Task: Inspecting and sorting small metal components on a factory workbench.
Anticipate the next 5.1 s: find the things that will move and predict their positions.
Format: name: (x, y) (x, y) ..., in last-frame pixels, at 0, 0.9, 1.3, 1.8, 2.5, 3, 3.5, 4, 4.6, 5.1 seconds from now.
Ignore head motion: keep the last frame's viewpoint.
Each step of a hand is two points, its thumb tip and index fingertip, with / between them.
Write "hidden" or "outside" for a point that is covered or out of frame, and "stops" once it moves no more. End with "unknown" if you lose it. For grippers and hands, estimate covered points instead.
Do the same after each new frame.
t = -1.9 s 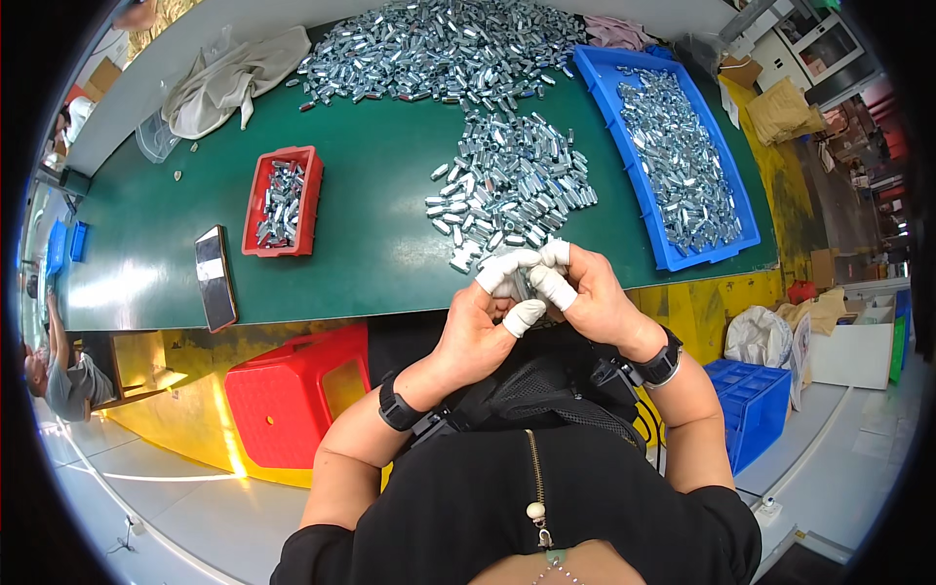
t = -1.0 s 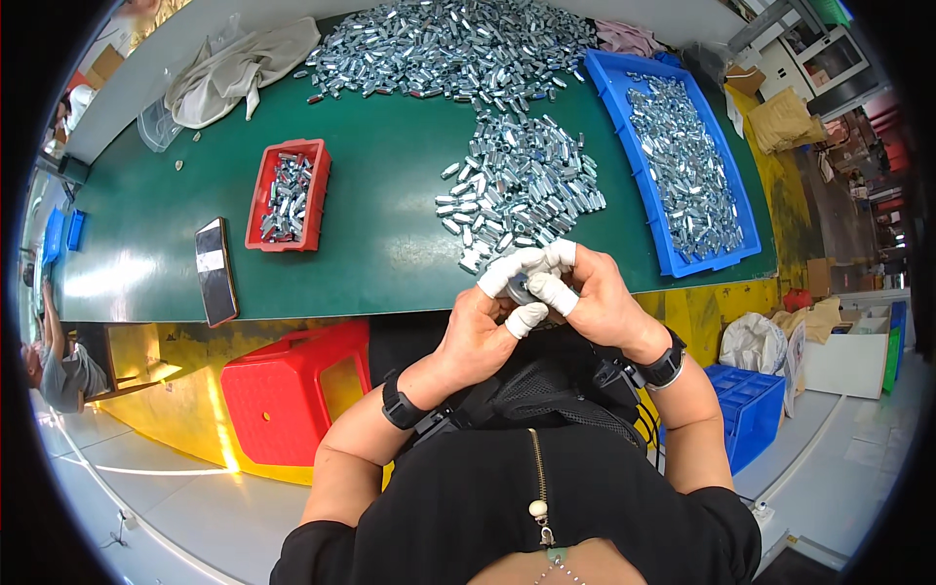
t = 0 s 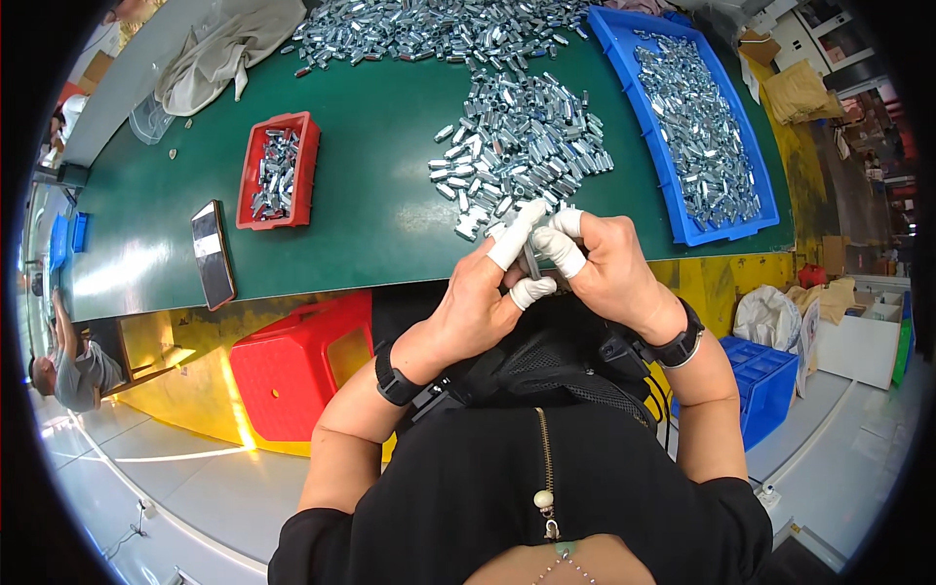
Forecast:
dark metal ring gauge: (529, 260) (543, 259) (539, 260) (529, 263) (541, 260) (530, 255) (548, 246) (457, 209) (481, 220) (562, 244)
small silver metal pin: (540, 257) (554, 257) (561, 256) (549, 256) (550, 258) (545, 255) hidden hidden hidden hidden
left hand: (544, 281)/(538, 202) (549, 278)/(559, 209) (562, 286)/(553, 211) (544, 286)/(543, 213) (549, 282)/(559, 211) (549, 285)/(545, 222) (567, 277)/(566, 227) (475, 210)/(463, 180) (498, 219)/(500, 196) (570, 255)/(575, 209)
right hand: (544, 246)/(545, 244) (557, 248)/(553, 246) (564, 258)/(568, 246) (545, 256)/(545, 249) (552, 250)/(553, 275) (561, 257)/(562, 247) (555, 255)/(552, 241) (684, 159)/(686, 147) (591, 175)/(586, 155) (578, 240)/(578, 232)

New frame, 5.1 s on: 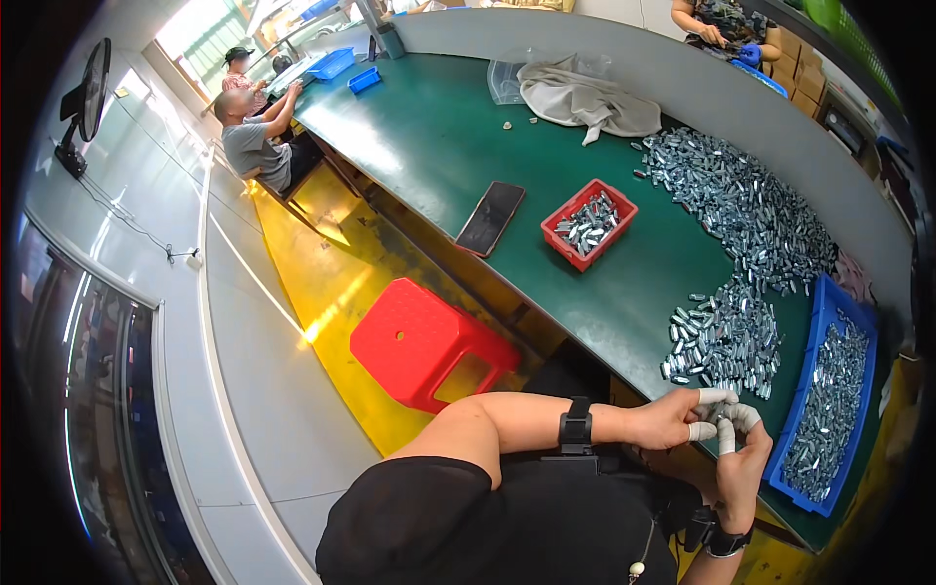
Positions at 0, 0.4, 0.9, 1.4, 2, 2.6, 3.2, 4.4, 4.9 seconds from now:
dark metal ring gauge: (714, 414) (711, 413) (704, 398) (689, 383) (672, 368) (678, 378) (699, 412) (687, 397) (675, 380)
small silver metal pin: (722, 412) (721, 412) (713, 394) hidden hidden hidden hidden hidden hidden
small silver metal pin: hidden hidden hidden hidden hidden (728, 398) (706, 415) (694, 399) hidden
left hand: (714, 423)/(735, 399) (702, 434)/(734, 390) (707, 410)/(728, 381) (706, 425)/(734, 399) (682, 378)/(686, 362) (682, 382)/(691, 378) (699, 429)/(719, 402) (682, 415)/(708, 378) (690, 378)/(696, 371)
right hand: (724, 418)/(727, 414) (723, 414)/(716, 425) (718, 398)/(716, 404) (722, 405)/(714, 411) (796, 416)/(807, 405) (729, 402)/(734, 389) (712, 425)/(719, 411) (700, 401)/(704, 392) (745, 426)/(749, 422)

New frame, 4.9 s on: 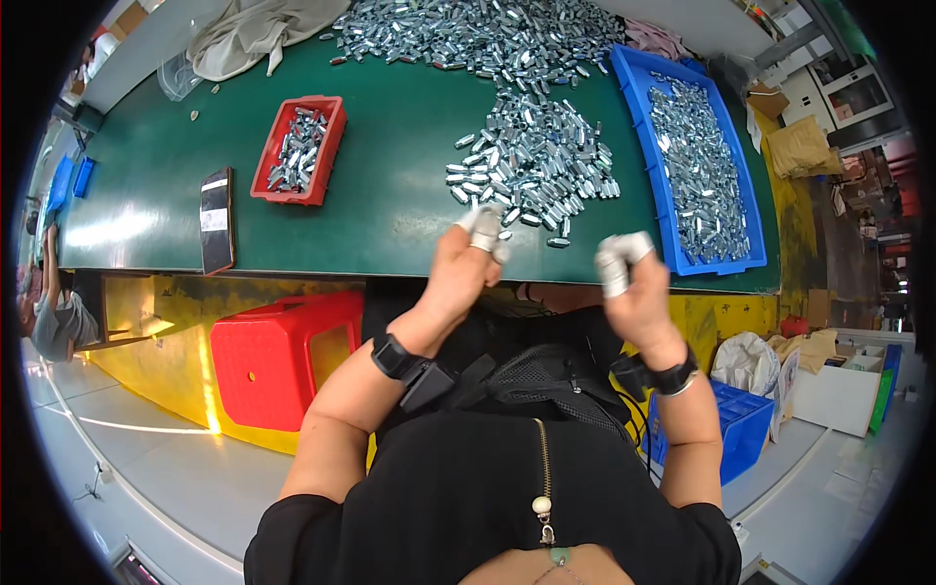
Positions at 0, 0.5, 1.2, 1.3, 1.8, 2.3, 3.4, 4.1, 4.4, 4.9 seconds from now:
dark metal ring gauge: (493, 245) (473, 234) (503, 245) (509, 248) (536, 259) hidden hidden (440, 217) (463, 227) (507, 247)
left hand: (510, 233)/(515, 217) (491, 236)/(487, 208) (506, 247)/(523, 239) (527, 260)/(538, 237) (546, 278)/(548, 217) (514, 278)/(515, 233) (446, 213)/(441, 183) (451, 227)/(436, 189) (453, 217)/(460, 196) (512, 256)/(523, 224)
right hand: (612, 246)/(615, 238) (570, 246)/(570, 232) (534, 260)/(523, 249) (543, 261)/(534, 249) (553, 253)/(550, 249) (518, 255)/(518, 253) (688, 202)/(692, 194) (627, 182)/(629, 172) (498, 203)/(494, 186) (527, 250)/(520, 238)

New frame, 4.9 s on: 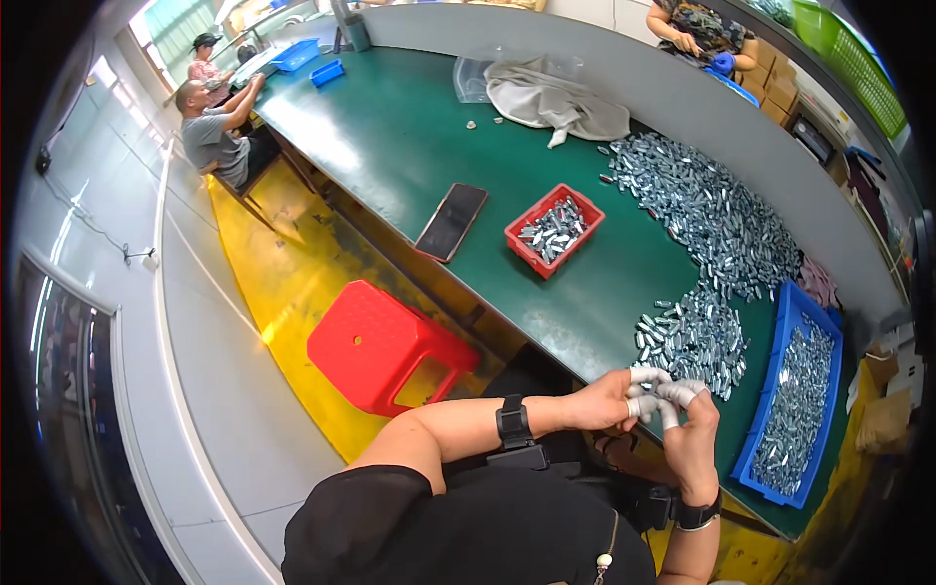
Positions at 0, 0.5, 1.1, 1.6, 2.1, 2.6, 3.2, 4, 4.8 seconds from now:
dark metal ring gauge: (652, 390) (652, 392) hidden hidden hidden (621, 331) (619, 337) hidden hidden
small silver metal pin: hidden hidden hidden hidden hidden hidden (722, 391) (640, 381) (646, 379)
left hand: (654, 397)/(670, 381) (654, 405)/(674, 367) (657, 399)/(665, 381) (684, 401)/(678, 406) (630, 330)/(630, 316) (628, 340)/(626, 306) (628, 340)/(628, 311) (637, 371)/(651, 360) (652, 399)/(665, 381)
right hand: (666, 399)/(668, 388) (664, 393)/(663, 391) (664, 389)/(659, 390) (690, 405)/(688, 408) (825, 409)/(831, 404) (727, 393)/(736, 382) (722, 394)/(727, 386) (647, 386)/(653, 377) (663, 403)/(667, 390)

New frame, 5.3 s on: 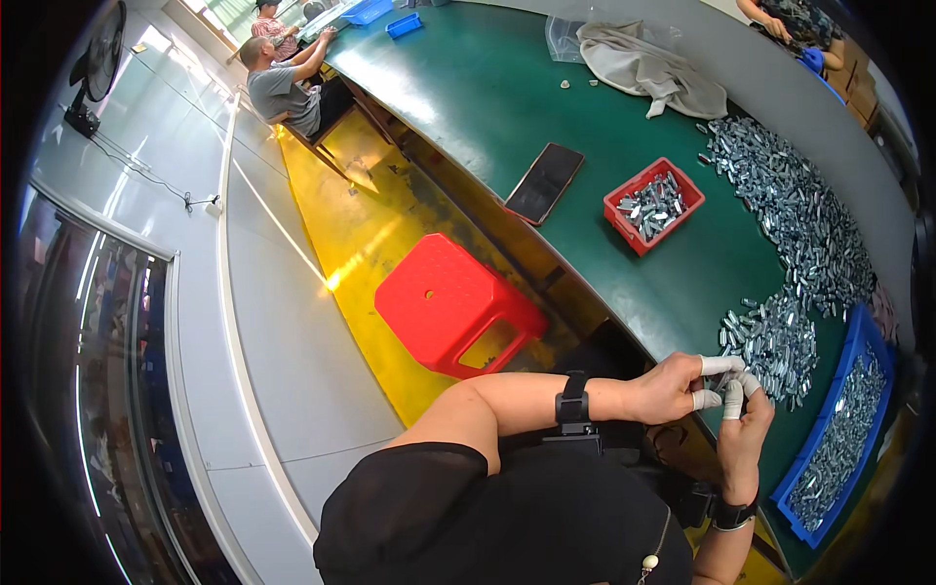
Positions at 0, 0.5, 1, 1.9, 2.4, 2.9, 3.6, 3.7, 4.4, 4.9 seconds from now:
dark metal ring gauge: (717, 383) (716, 384) (734, 403) (682, 313) (707, 351) (731, 396) (723, 390) (725, 392) (724, 399) (730, 397)
small silver metal pin: (725, 382) (724, 382) (741, 402) hidden hidden hidden hidden hidden hidden hidden
small silver metal pin: hidden hidden hidden (790, 408) (770, 406) (739, 403) (731, 396) stops
left hand: (712, 398)/(744, 359) (710, 398)/(738, 358) (729, 416)/(754, 390) (689, 325)/(694, 297) (726, 372)/(733, 367) (734, 400)/(744, 394) (724, 413)/(744, 384) (725, 415)/(748, 382) (717, 408)/(749, 370) (726, 412)/(749, 378)
right hand: (732, 386)/(731, 378) (734, 381)/(727, 382) (745, 405)/(738, 406) (795, 404)/(797, 401) (776, 402)/(784, 382) (739, 415)/(746, 404) (731, 409)/(735, 400) (733, 409)/(738, 402) (736, 394)/(731, 397) (744, 400)/(740, 406)

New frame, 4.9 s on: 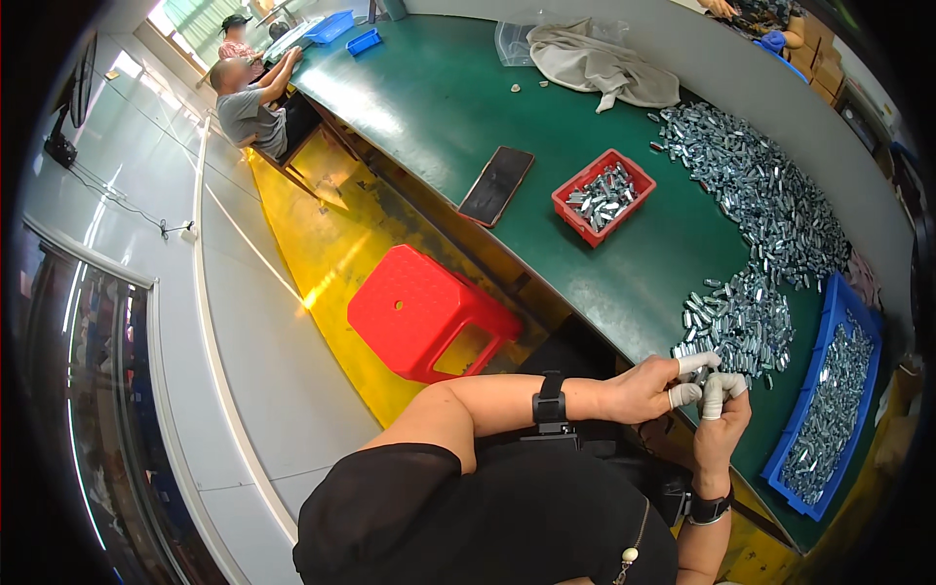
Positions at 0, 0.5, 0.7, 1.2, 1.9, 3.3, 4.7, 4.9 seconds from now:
dark metal ring gauge: (699, 377) (647, 306) (627, 281) (635, 291) (690, 385) (691, 389) (702, 390) (679, 349)
left hand: (696, 393)/(718, 357) (664, 332)/(674, 317) (643, 288)/(649, 266) (644, 299)/(646, 269) (693, 398)/(714, 373) (688, 398)/(716, 358) (703, 406)/(734, 373) (700, 368)/(712, 343)
right hand: (715, 379)/(712, 385) (733, 400)/(732, 402) (831, 419)/(837, 413) (772, 386)/(776, 379) (704, 396)/(707, 390) (705, 384)/(702, 380) (719, 385)/(710, 389) (718, 402)/(718, 401)

